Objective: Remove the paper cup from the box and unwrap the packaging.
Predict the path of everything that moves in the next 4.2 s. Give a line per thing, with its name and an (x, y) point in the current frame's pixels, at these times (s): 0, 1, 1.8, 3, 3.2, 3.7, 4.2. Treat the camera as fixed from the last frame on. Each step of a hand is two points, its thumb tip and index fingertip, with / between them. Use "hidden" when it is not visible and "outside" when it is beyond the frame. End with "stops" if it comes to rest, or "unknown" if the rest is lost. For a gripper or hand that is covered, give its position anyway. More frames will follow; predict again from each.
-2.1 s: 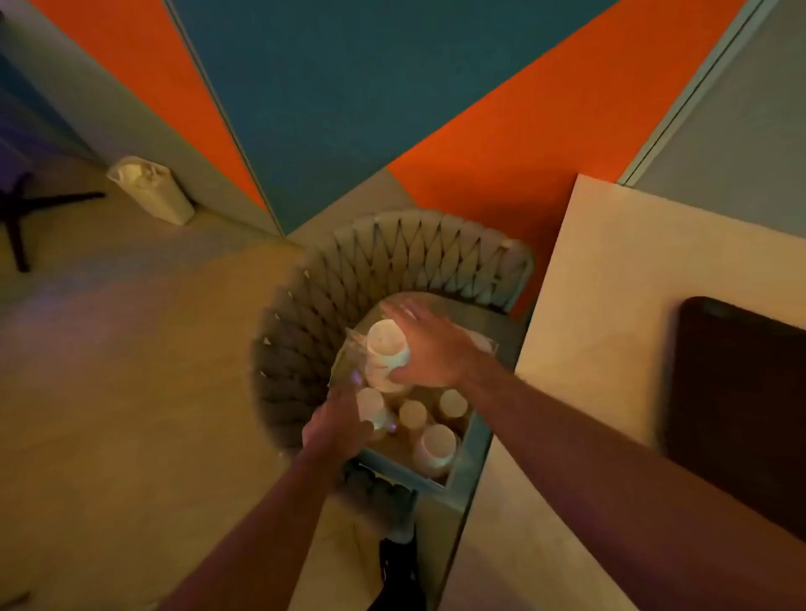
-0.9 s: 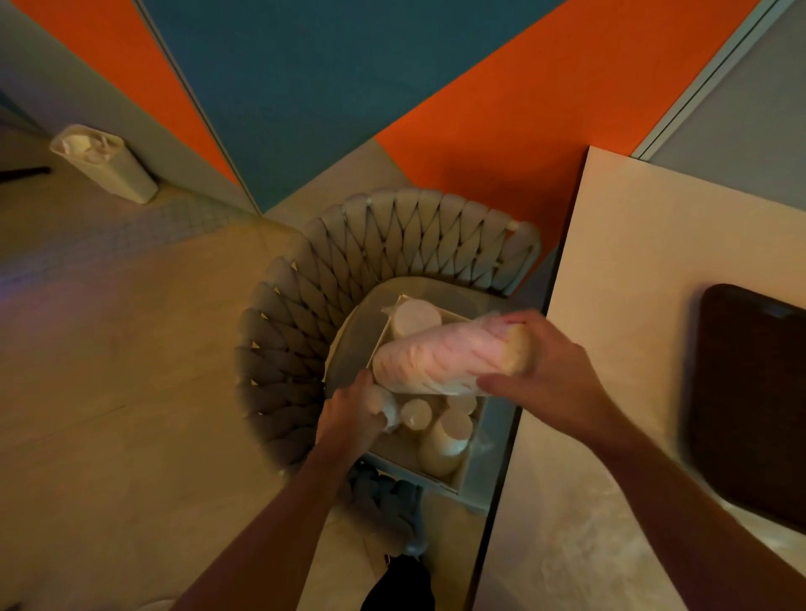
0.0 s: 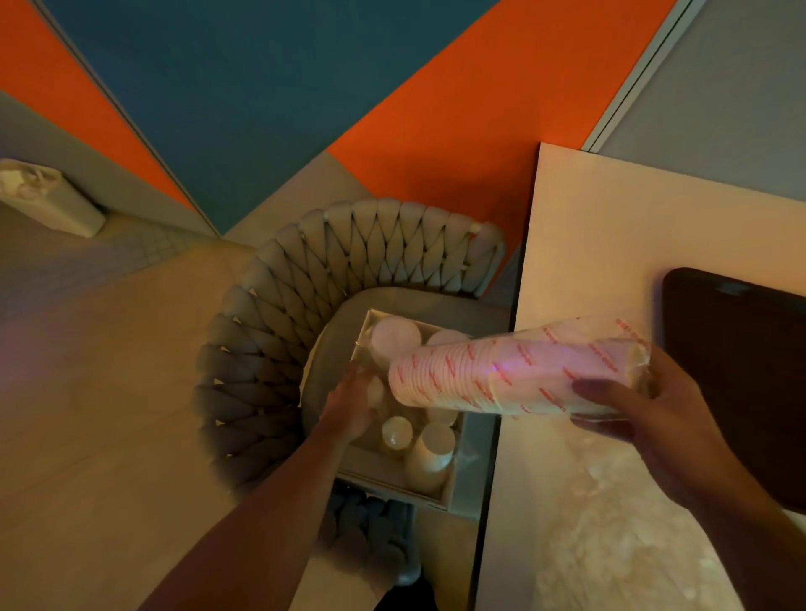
stack of white paper cups: (516, 373) outside outside outside outside outside outside
clear plastic cup sleeve: (529, 369) outside outside outside outside outside outside
left hand: (376, 408)/(374, 367) outside outside outside outside outside outside
right hand: (586, 387)/(591, 340) outside unknown

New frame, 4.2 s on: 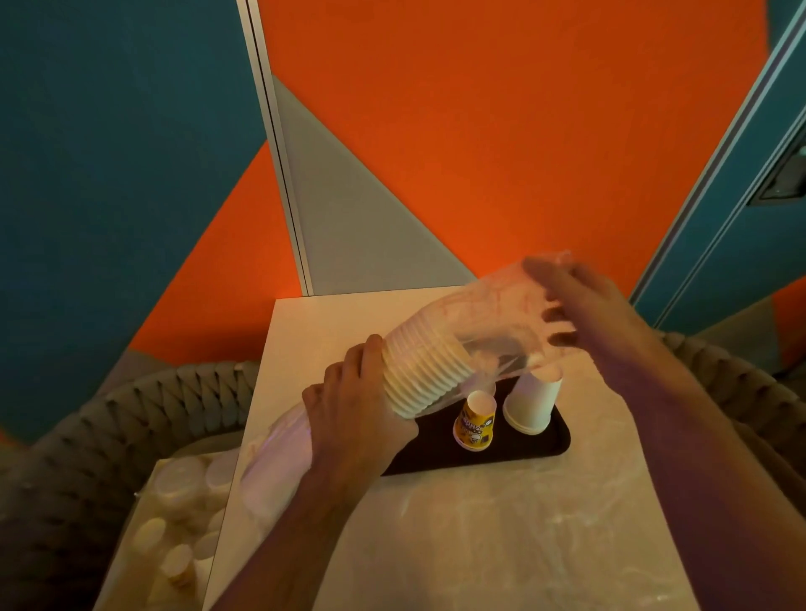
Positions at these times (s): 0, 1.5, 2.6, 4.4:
stack of white paper cups: (365, 406) (462, 401) (450, 439) (452, 451)
clear plastic cup sleeve: (428, 359) (504, 311) (458, 402) (441, 545)
left hand: (422, 414)/(381, 340) (480, 418)/(461, 320) (439, 452)/(417, 371) (463, 514)/(433, 441)
right hand: (521, 263)/(523, 280) (464, 428)/(467, 335) (441, 482)/(441, 400) (426, 535)/(436, 460)

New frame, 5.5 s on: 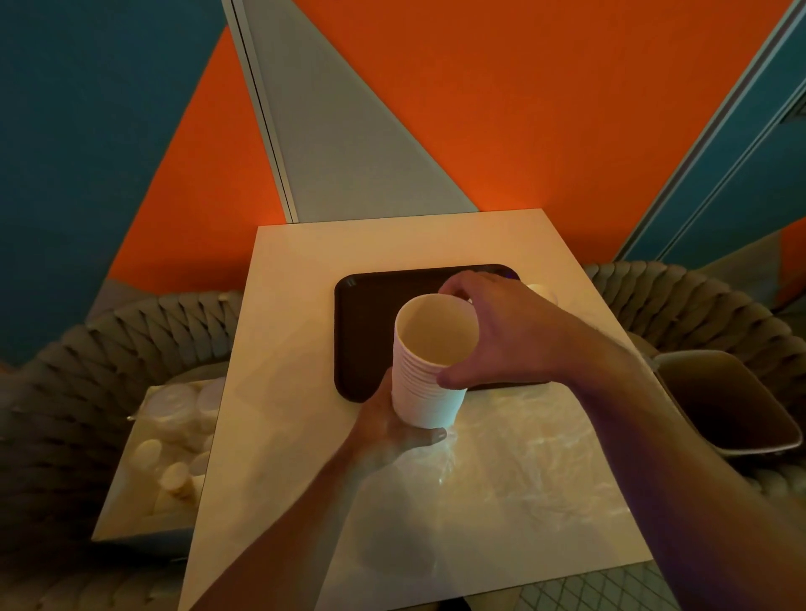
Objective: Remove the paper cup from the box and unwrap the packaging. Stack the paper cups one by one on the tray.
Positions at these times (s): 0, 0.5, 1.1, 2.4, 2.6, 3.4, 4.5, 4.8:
white paper cup: (436, 334) (497, 248) (508, 266) (551, 281) (543, 292) (532, 324) (553, 316) (553, 316)
white paper cup: hidden hidden hidden hidden hidden hidden (474, 274) (497, 277)
right hand: (432, 382)/(433, 294) (498, 249)/(513, 173) (460, 343)/(515, 252) (546, 295)/(576, 244) (538, 293)/(572, 249) (522, 300)/(538, 264) (476, 287)/(496, 209) (489, 288)/(517, 202)

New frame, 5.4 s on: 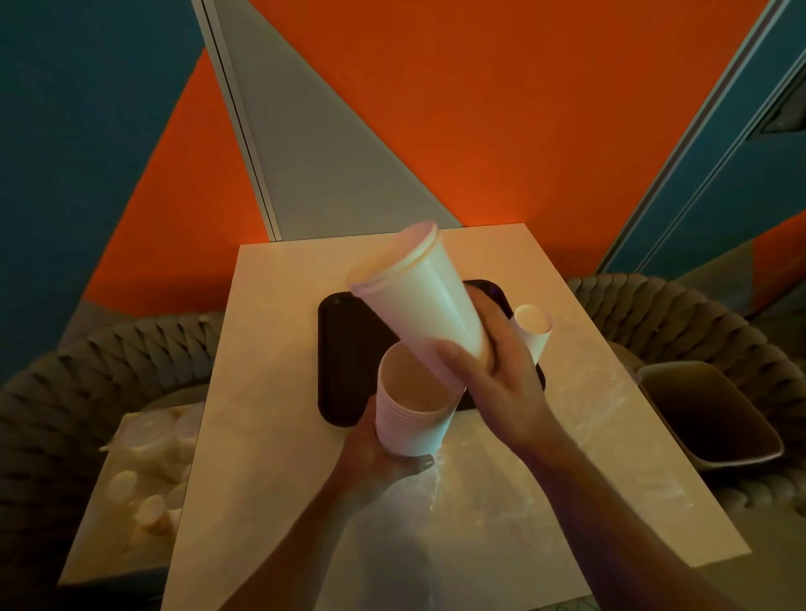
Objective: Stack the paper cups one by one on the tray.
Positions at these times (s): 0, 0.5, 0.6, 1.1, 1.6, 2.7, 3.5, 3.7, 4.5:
white paper cup: (426, 302) (479, 292) (481, 302) (552, 304) (557, 313) (523, 359) stops
white paper cup: hidden hidden hidden hidden hidden (422, 380) (471, 314) (473, 325) (516, 312)
right hand: (437, 338)/(452, 285) (490, 346)/(503, 300) (491, 355)/(506, 299) (558, 314)/(595, 274) (557, 310)/(590, 264) (414, 444)/(412, 331) (468, 338)/(479, 235) (457, 358)/(483, 246) (510, 342)/(503, 303)

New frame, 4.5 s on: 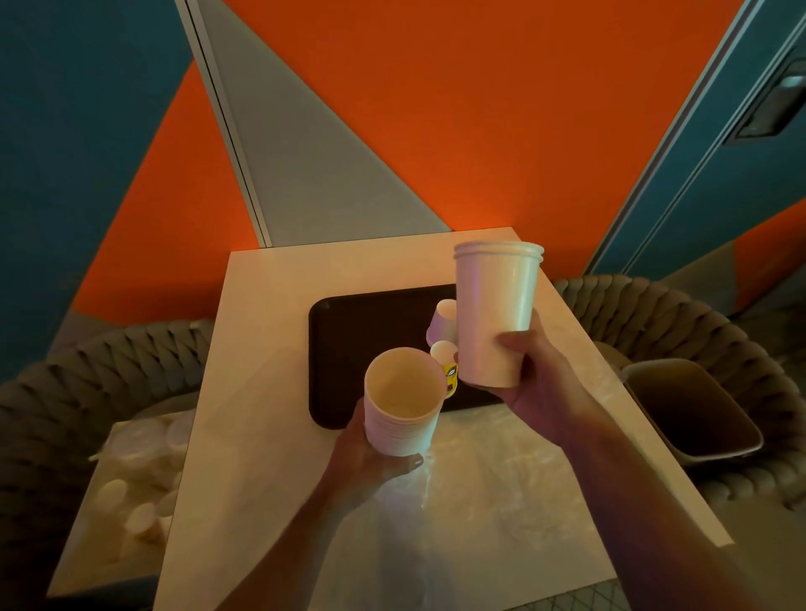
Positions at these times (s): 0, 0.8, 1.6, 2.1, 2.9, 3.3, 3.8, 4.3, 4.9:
stack of white paper cups: (403, 407) (402, 408) (401, 407) (403, 408) (397, 412) (397, 430) (401, 413) stops
white paper cup: (495, 312) (549, 302) (515, 335) stops
white paper cup: hidden hidden hidden hidden (392, 386) (394, 378) (449, 325) (470, 329) (557, 328)
right hand: (490, 341)/(484, 304) (540, 310)/(587, 267) (518, 331)/(529, 297) (439, 360)/(445, 311) (393, 432)/(393, 340) (389, 421)/(391, 335) (439, 353)/(469, 257) (436, 374)/(462, 310) (556, 325)/(583, 298)

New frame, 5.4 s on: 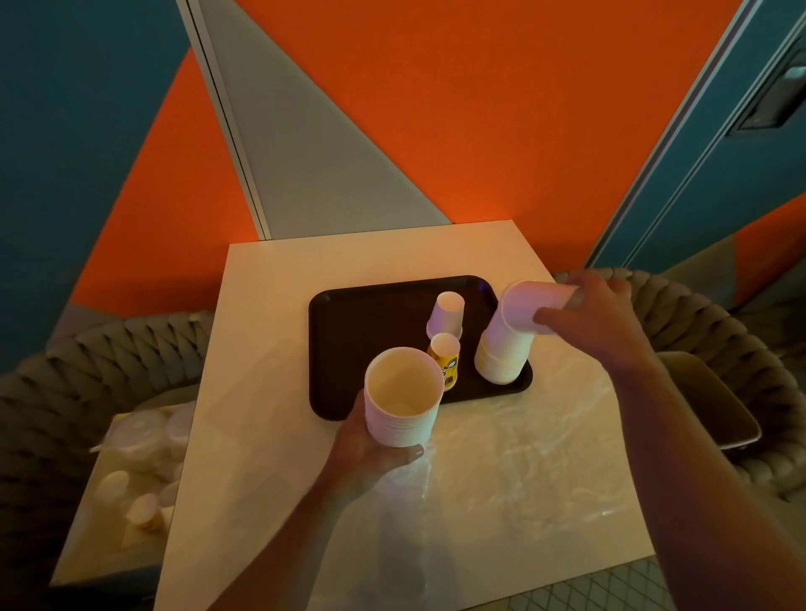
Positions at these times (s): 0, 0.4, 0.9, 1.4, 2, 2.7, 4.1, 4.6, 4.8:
stack of white paper cups: (403, 402) (403, 402) (403, 402) (403, 403) (396, 426) (400, 409) stops
white paper cup: (539, 307) (523, 281) (506, 304) (508, 296) stops
white paper cup: hidden hidden hidden hidden (404, 379) (452, 333) (536, 281) (549, 262) (542, 262)
right hand: (531, 311)/(566, 280) (526, 281)/(549, 253) (514, 318)/(520, 278) (420, 357)/(445, 294) (389, 422)/(395, 334) (424, 371)/(455, 295) (540, 293)/(585, 254) (544, 280)/(596, 219) (539, 274)/(580, 217)

